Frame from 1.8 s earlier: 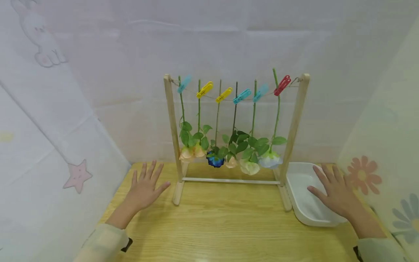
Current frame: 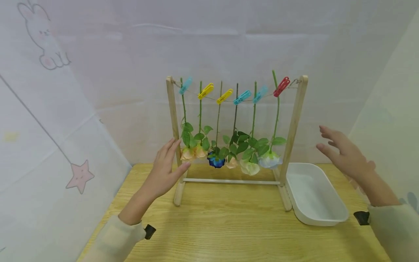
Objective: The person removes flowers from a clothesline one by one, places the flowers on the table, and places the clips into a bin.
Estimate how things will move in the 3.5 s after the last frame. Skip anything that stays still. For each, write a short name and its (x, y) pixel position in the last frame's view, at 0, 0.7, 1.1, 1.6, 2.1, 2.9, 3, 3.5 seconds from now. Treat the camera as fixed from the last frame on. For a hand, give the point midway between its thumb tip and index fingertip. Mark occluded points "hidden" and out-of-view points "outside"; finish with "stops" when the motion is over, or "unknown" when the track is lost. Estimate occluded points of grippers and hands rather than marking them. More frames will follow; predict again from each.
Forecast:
left hand: (180, 150) (198, 140) (212, 136) (219, 129) (234, 126) (262, 122) (265, 122) (270, 116)
right hand: (313, 137) (313, 124) (315, 113) (318, 101) (312, 89) (300, 78) (297, 77) (288, 77)

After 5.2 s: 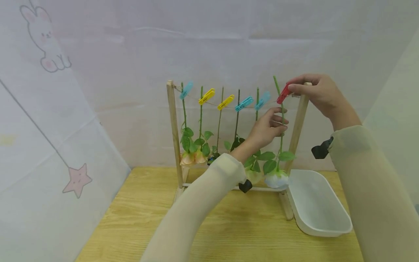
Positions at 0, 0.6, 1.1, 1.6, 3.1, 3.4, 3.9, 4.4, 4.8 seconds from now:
red clothespin: (283, 94) (285, 94) (287, 89) (302, 73) (329, 136) (329, 147) (328, 161) (325, 171) (324, 177)
pale blue rose: (281, 148) (278, 147) (278, 150) (279, 157) (246, 179) (240, 187) (222, 187) (211, 189) (204, 189)
left hand: (282, 119) (281, 118) (280, 120) (286, 128) (259, 159) (256, 170) (246, 177) (236, 189) (232, 193)
right hand: (283, 88) (284, 88) (286, 83) (303, 69) (332, 134) (332, 146) (329, 160) (325, 171) (325, 175)

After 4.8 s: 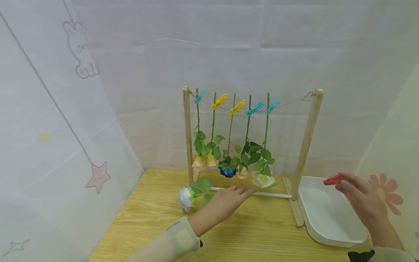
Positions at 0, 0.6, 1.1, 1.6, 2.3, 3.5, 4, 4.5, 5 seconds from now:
red clothespin: (333, 180) (331, 185) (333, 189) (333, 191) (321, 224) stops
pale blue rose: (215, 189) (210, 190) (209, 191) (208, 198) (208, 205) (213, 203) stops
left hand: (242, 194) (236, 198) (235, 201) (235, 206) (234, 210) (242, 184) (243, 170) (248, 156) (253, 143)
right hand: (335, 180) (331, 185) (333, 189) (332, 191) (335, 193) (324, 169) (319, 159) (313, 145) (302, 129)

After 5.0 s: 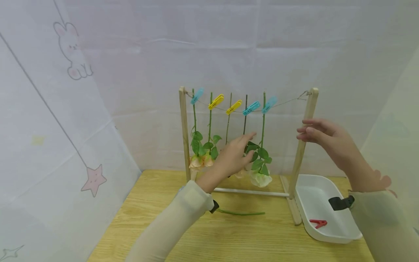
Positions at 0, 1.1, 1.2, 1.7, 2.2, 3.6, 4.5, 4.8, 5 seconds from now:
translucent light blue clothespin: (269, 105) (269, 105) (269, 105) (269, 105) (268, 103) (274, 96) (278, 97) (280, 100) (282, 104)
cream white rose: (261, 148) (261, 148) (261, 148) (263, 147) (262, 149) (265, 155) (258, 161) (254, 163) (253, 164)
left hand: (250, 142) (256, 125) (257, 124) (260, 123) (260, 122) (261, 126) (257, 131) (255, 133) (252, 134)
right hand: (298, 128) (275, 102) (274, 100) (270, 96) (268, 96) (276, 90) (278, 93) (281, 97) (283, 102)

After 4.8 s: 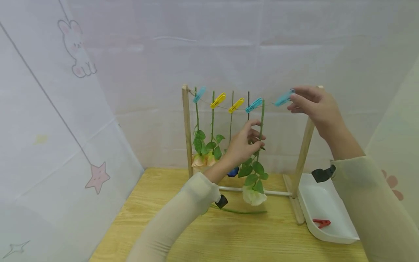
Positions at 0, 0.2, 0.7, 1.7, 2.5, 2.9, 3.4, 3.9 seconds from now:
translucent light blue clothespin: (283, 99) (285, 103) (291, 113) (305, 132) (322, 151) (327, 163) (331, 171) (332, 173)
cream white rose: (257, 162) (255, 163) (249, 165) (237, 177) (222, 184) (218, 179) (215, 188) (209, 195)
left hand: (257, 133) (255, 134) (249, 138) (241, 150) (236, 160) (235, 166) (242, 183) (243, 198)
right hand: (285, 95) (286, 101) (292, 110) (307, 131) (322, 151) (329, 163) (333, 171) (334, 173)

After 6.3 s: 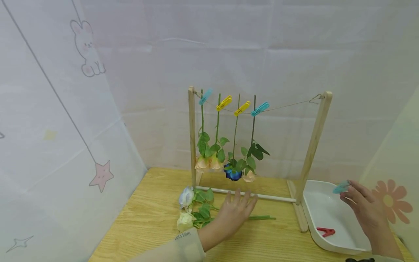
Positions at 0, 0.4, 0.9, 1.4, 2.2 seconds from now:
translucent light blue clothespin: (340, 188) (311, 205) stops
left hand: (246, 203) (241, 194) (239, 177) (236, 157) (244, 136)
right hand: (342, 186) (341, 184) (331, 171) (319, 155) (295, 127)

